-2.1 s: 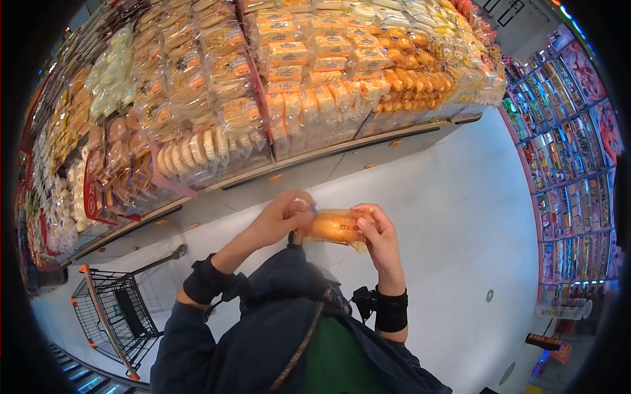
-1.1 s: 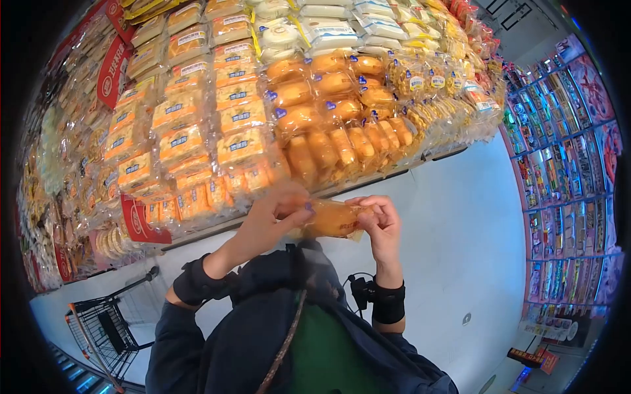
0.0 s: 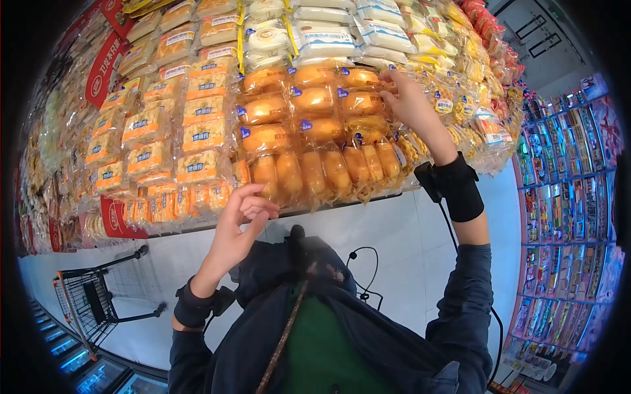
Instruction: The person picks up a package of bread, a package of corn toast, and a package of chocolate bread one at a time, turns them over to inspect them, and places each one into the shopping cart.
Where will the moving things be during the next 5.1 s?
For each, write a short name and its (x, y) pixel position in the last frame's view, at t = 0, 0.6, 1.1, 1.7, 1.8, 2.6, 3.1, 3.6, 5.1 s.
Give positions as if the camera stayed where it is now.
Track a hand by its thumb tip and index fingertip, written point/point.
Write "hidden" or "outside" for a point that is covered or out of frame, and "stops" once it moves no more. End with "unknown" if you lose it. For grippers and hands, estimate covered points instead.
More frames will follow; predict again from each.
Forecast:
left hand: (265, 215)/(262, 188) (267, 214)/(268, 186) (272, 219)/(273, 192) (277, 220)/(278, 194) (279, 220)/(278, 196) (298, 218)/(301, 196) (320, 207)/(323, 188) (285, 223)/(285, 202) (155, 373)/(149, 367)
right hand: (386, 91)/(383, 79) (372, 119)/(350, 98) (360, 113)/(346, 84) (358, 105)/(349, 77) (355, 106)/(346, 80) (394, 194)/(394, 178) (378, 206)/(380, 190) (347, 202)/(344, 186) (154, 353)/(147, 352)

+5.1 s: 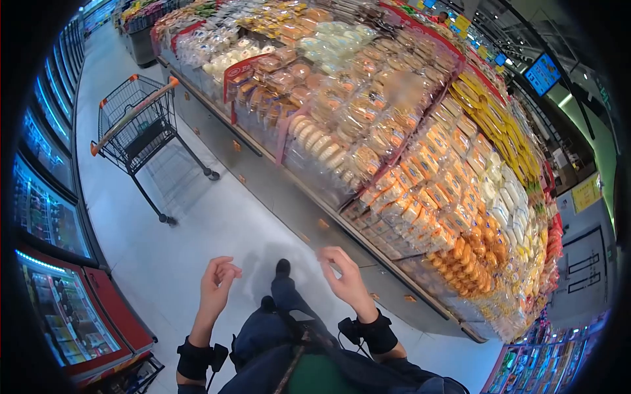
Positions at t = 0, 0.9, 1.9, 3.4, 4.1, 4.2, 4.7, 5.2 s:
dark brown chocolate bread package: hidden hidden (142, 123) (142, 123) (149, 135) (150, 135) (136, 106) (130, 54)
left hand: (232, 271)/(232, 260) (184, 156)/(184, 150) (114, 123)/(116, 120) (133, 113)/(133, 113) (140, 139)/(141, 140) (141, 138)/(142, 139) (134, 106)/(135, 105) (120, 54)/(118, 58)
right hand: (324, 264)/(320, 256) (242, 142)/(238, 136) (146, 103)/(145, 102) (149, 68)/(147, 68) (149, 72)/(148, 74) (149, 72)/(148, 74) (149, 66)/(146, 65) (158, 51)/(156, 51)

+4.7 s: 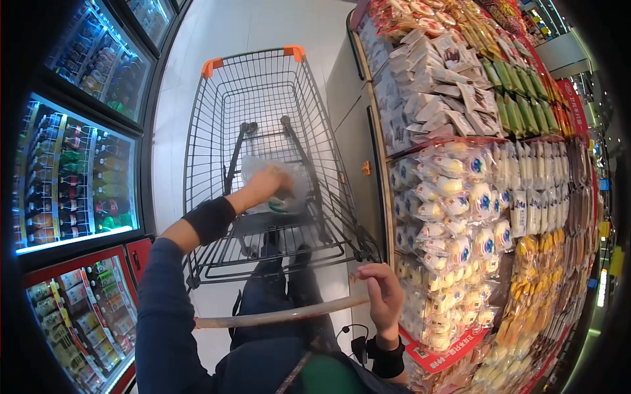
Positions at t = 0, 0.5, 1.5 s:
dark brown chocolate bread package: (282, 191) (343, 279) (382, 360)
left hand: (276, 189)/(279, 185) (296, 250)/(284, 253) (362, 375)/(365, 360)
right hand: (369, 280)/(364, 272) (414, 329)/(411, 324) (415, 361)/(417, 342)

